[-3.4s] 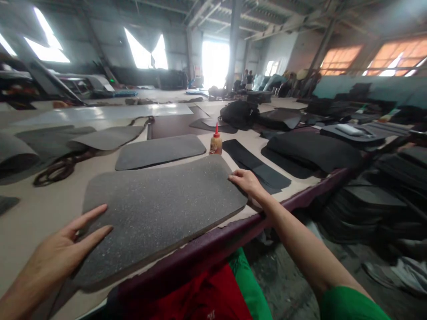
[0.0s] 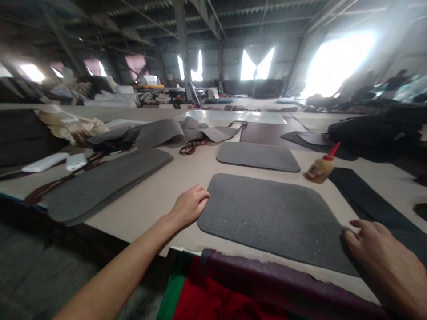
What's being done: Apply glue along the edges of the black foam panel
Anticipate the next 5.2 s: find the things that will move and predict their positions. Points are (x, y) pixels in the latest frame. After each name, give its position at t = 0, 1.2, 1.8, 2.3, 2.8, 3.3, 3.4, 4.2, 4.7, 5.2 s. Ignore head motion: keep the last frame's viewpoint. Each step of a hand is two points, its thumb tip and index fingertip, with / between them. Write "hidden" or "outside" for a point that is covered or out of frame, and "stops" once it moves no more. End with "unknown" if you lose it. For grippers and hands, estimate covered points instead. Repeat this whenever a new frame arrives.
gray speckled foam panel: (270, 216) (250, 209) (252, 211) (264, 210) (263, 229) (274, 199) (266, 176) (255, 151) stops
left hand: (207, 198)/(211, 199) (234, 199)/(231, 183) (234, 200)/(229, 183) (233, 220)/(233, 200) (208, 258)/(223, 232) (201, 192)/(208, 192) (208, 168)/(208, 171) (223, 153)/(228, 154) (222, 157)/(226, 156) (220, 158)/(225, 156)
right hand: (348, 227)/(348, 228) (275, 190)/(290, 180) (292, 208)/(305, 195) (330, 266)/(325, 232) (360, 300)/(331, 275) (369, 194)/(352, 190) (345, 159)/(339, 163) (292, 162)/(284, 160) (290, 168)/(286, 165) (291, 170)/(286, 165)

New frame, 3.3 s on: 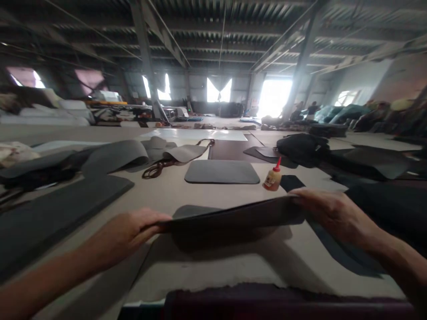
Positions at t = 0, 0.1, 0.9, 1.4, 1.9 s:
gray speckled foam panel: (234, 219) (226, 196) (221, 169) stops
left hand: (161, 224)/(171, 222) (168, 197)/(171, 199) (191, 174)/(196, 174) (190, 177)/(194, 176) (188, 180)/(193, 176)
right hand: (297, 201)/(288, 199) (280, 174)/(278, 177) (252, 176)/(246, 175) (252, 181)/(248, 179) (253, 183)/(249, 179)

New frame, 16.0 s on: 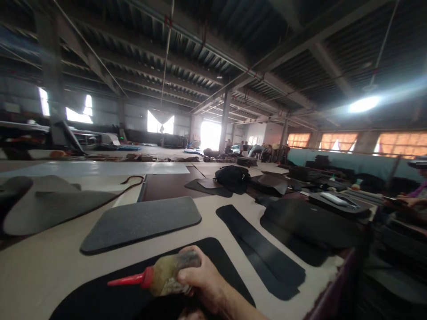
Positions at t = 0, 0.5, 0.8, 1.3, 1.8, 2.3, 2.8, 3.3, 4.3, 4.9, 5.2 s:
glue bottle with red nozzle: (167, 275) (170, 278) (168, 282) (155, 304) outside outside outside outside outside outside outside
right hand: (180, 281)/(182, 258) (182, 278)/(184, 261) (173, 286)/(182, 261) (155, 310)/(168, 274) outside outside outside outside outside outside outside

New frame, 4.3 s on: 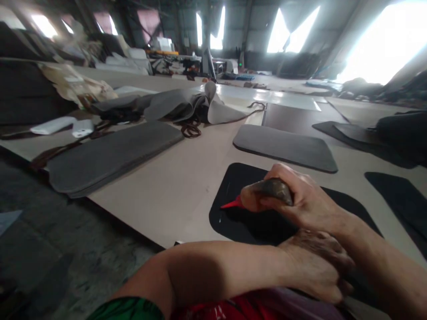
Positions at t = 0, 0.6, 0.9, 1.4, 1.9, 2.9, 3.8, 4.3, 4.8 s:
black foam panel: (286, 215) (285, 216) (285, 215) (285, 214) (283, 214) (284, 215) (286, 217) (288, 217) (303, 224)
glue bottle with red nozzle: (260, 196) (257, 194) (257, 190) (258, 177) (254, 162) (369, 185) outside outside outside
left hand: (354, 292)/(346, 276) (354, 292)/(345, 275) (355, 292)/(347, 272) (354, 290)/(348, 270) (351, 290)/(343, 267) (344, 283)/(345, 272) (342, 274)/(351, 271) (346, 278)/(350, 273) (292, 225)/(296, 223)
right hand: (264, 196)/(269, 189) (263, 194)/(266, 188) (263, 192)/(266, 184) (262, 179)/(266, 173) (259, 161)/(263, 157) (372, 184)/(382, 178) outside outside outside

